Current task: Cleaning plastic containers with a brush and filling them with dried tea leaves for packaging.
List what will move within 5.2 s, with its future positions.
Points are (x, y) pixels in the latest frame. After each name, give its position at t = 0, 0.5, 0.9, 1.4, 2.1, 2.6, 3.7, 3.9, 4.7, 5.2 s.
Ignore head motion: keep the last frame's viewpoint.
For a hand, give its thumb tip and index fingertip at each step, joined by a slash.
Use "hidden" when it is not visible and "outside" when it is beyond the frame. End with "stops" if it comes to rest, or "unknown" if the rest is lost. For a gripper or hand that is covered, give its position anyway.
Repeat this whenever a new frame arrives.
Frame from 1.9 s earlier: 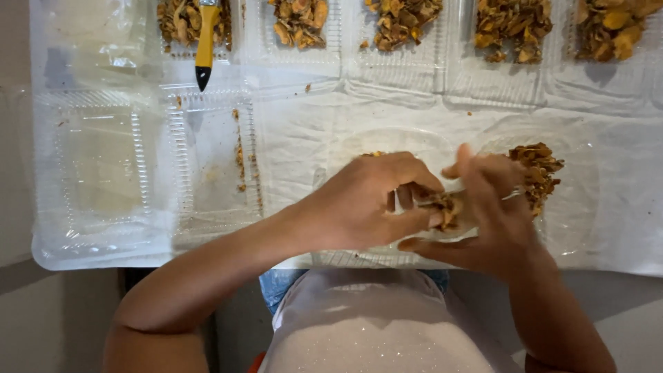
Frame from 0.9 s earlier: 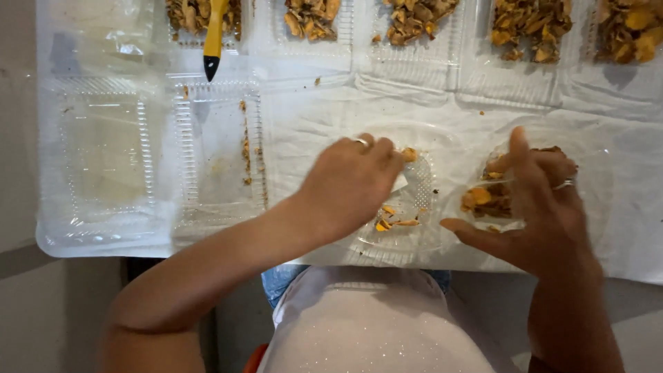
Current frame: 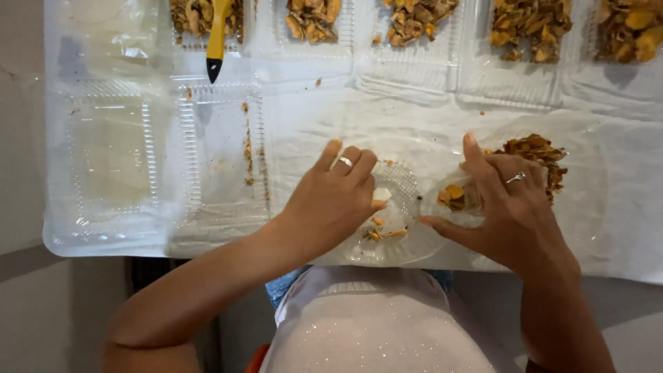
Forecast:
small clear bag of dried leaves: (462, 196) (462, 199) (462, 202) (478, 202) (471, 204) (481, 198) (470, 186) (470, 186) (476, 187) (475, 192)
left hand: (385, 208)/(363, 178) (356, 201)/(359, 206) (354, 218)/(358, 230) (451, 223)/(458, 226) (453, 209)/(445, 192) (456, 216)/(456, 164) (380, 228)/(399, 225) (400, 222)/(416, 210) (375, 235)/(378, 238) (372, 240)/(361, 182)
right hand: (425, 222)/(467, 144) (428, 222)/(471, 149) (424, 228)/(474, 147) (423, 228)/(489, 142) (419, 234)/(510, 149) (447, 211)/(507, 134) (436, 205)/(490, 132) (439, 205)/(493, 132) (441, 204)/(495, 134) (443, 212)/(492, 140)

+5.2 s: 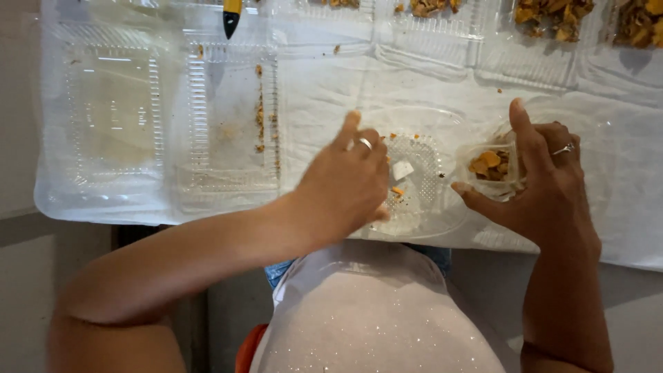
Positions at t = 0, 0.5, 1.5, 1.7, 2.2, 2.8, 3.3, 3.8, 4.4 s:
small clear bag of dried leaves: (494, 165) (491, 166) (505, 171) (494, 168) (456, 168) (449, 162) (479, 176) (521, 168) (493, 171)
left hand: (383, 214)/(375, 154) (357, 185)/(365, 200) (496, 167)/(496, 158) (469, 160)/(491, 151) (457, 154)/(439, 157) (411, 163)/(415, 172) (450, 243)/(449, 194) (376, 180)/(370, 151) (354, 187)/(356, 199)
right hand: (458, 187)/(519, 109) (455, 191)/(514, 113) (443, 184)/(513, 102) (447, 186)/(511, 101) (433, 168)/(459, 89) (415, 189)/(467, 100) (436, 204)/(505, 125) (464, 181)/(566, 105) (449, 192)/(526, 113)

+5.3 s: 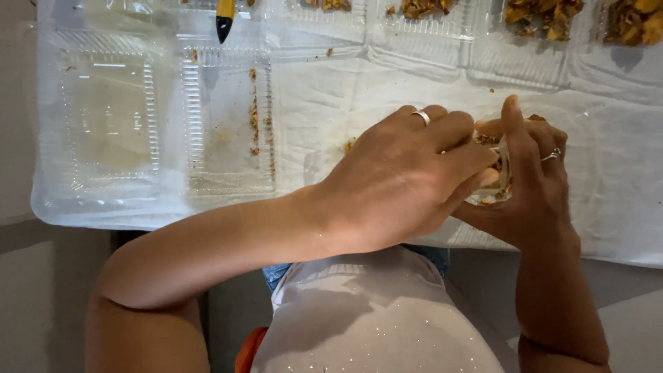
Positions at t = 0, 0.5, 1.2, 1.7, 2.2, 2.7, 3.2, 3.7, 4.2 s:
small clear bag of dried leaves: (497, 171) (479, 165) (472, 165) (486, 165) (464, 162) (462, 164) (464, 163) (477, 165) (456, 164)
left hand: (488, 170)/(485, 157) (360, 176)/(367, 182) (377, 191)/(377, 208) (473, 175)/(462, 160) (345, 190)/(347, 201) (341, 189)/(346, 209) (387, 162)/(376, 162) (460, 166)/(451, 145) (338, 195)/(346, 206)
right hand: (438, 180)/(512, 109) (432, 193)/(510, 104) (430, 191)/(500, 108) (434, 177)/(501, 104) (425, 192)/(492, 102) (424, 192)/(486, 106) (425, 193)/(490, 105) (430, 188)/(493, 105) (418, 196)/(479, 105)

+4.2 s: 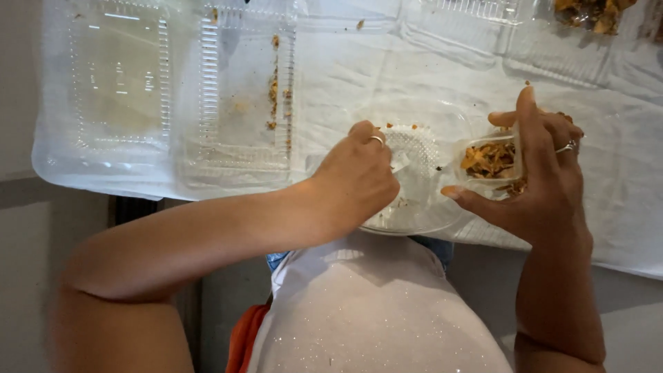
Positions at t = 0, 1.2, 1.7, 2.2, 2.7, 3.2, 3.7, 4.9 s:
small clear bag of dried leaves: (490, 162) (490, 160) (484, 165) (481, 168) (476, 171) (474, 174) (474, 178) (494, 185)
empty round clear plastic container: (404, 168) (396, 170) (389, 174) (392, 158) stops
left hand: (355, 182)/(362, 194) (367, 147)/(426, 131) (353, 141)/(361, 149) (355, 127)/(374, 114) (351, 143)/(353, 117) (343, 151)/(336, 149) (338, 132)/(352, 124) (487, 173)/(497, 168)
right hand: (443, 191)/(528, 101) (445, 193)/(525, 102) (442, 193)/(518, 107) (440, 193)/(512, 113) (437, 195)/(506, 115) (435, 199)/(502, 119) (435, 201)/(506, 123) (446, 198)/(517, 120)

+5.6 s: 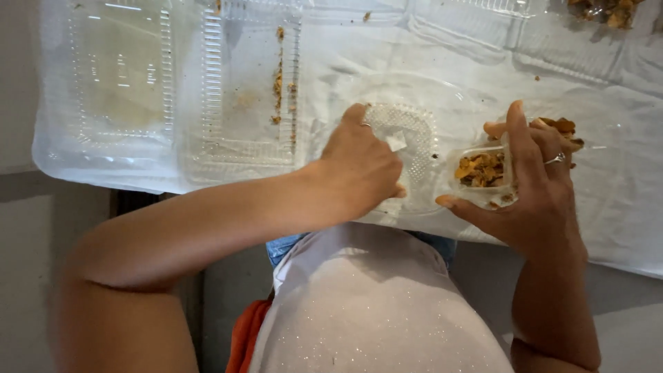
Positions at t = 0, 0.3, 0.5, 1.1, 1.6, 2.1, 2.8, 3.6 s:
small clear bag of dried leaves: (482, 170) (483, 171) (487, 172) (522, 186) (535, 180) (514, 195) (512, 200) (458, 244)
left hand: (401, 194)/(365, 186) (361, 178)/(369, 195) (352, 178)/(360, 199) (518, 174)/(509, 160) (474, 195)/(494, 187) (478, 225)/(485, 188) (493, 167)/(503, 172) (461, 194)/(475, 189)
right hand: (438, 197)/(518, 114) (439, 199)/(517, 115) (439, 199)/(518, 117) (454, 193)/(548, 115) (482, 225)/(589, 117) (537, 179)/(513, 143) (535, 184)/(530, 171) (511, 191)/(513, 205)

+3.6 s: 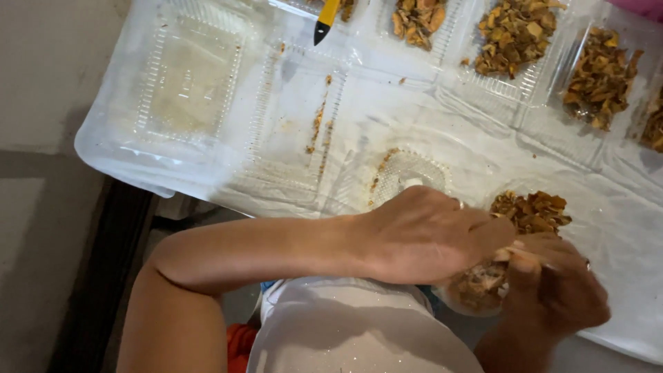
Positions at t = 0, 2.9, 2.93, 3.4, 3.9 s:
small clear bag of dried leaves: (483, 283) (208, 90) stops
empty clear zip bag: hidden hidden hidden (594, 254) outside
right hand: (518, 247)/(518, 259) (518, 281)/(539, 259) (523, 281)/(544, 259) (626, 280)/(602, 179) (570, 163)/(635, 219)

